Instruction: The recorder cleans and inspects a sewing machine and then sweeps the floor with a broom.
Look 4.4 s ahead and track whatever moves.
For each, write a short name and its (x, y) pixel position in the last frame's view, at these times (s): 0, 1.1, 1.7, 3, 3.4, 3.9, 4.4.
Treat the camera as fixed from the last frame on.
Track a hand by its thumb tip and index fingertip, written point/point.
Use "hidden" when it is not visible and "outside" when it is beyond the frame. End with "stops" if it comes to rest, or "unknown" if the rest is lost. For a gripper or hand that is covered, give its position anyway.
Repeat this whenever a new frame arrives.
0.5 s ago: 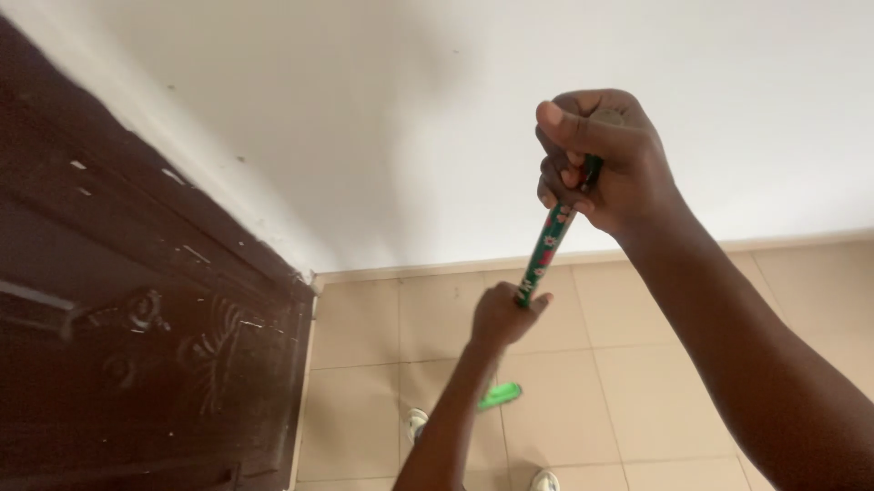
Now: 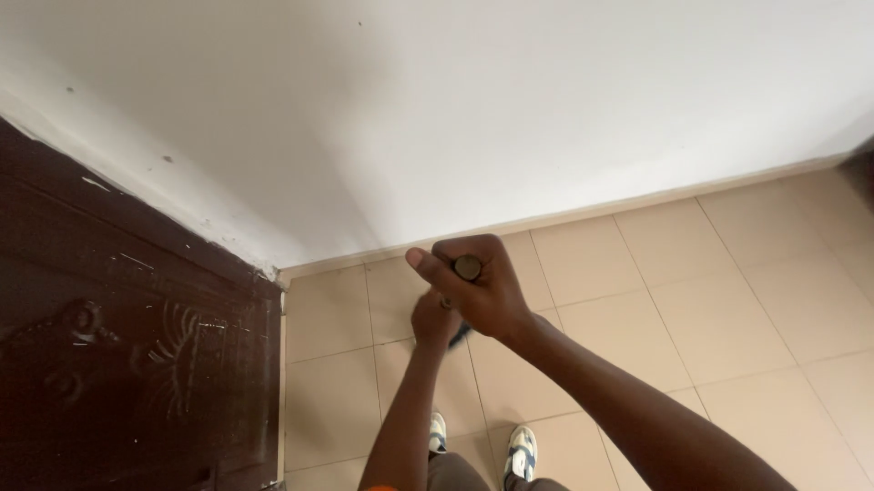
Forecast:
green broom with patterned handle: (449, 300) (441, 319) (840, 475) (501, 360) (361, 348) (229, 395) (197, 308)
left hand: (464, 294)/(455, 302) (445, 320)/(436, 328) (826, 489)/(765, 483) (521, 373)/(503, 381) (409, 327)/(400, 353) (287, 377)/(282, 401) (246, 297)/(250, 310)
right hand: (419, 255)/(451, 293) (465, 282)/(470, 323) outside (532, 265)/(523, 300) (326, 283)/(338, 332) (121, 288)/(169, 305) outside/(68, 300)

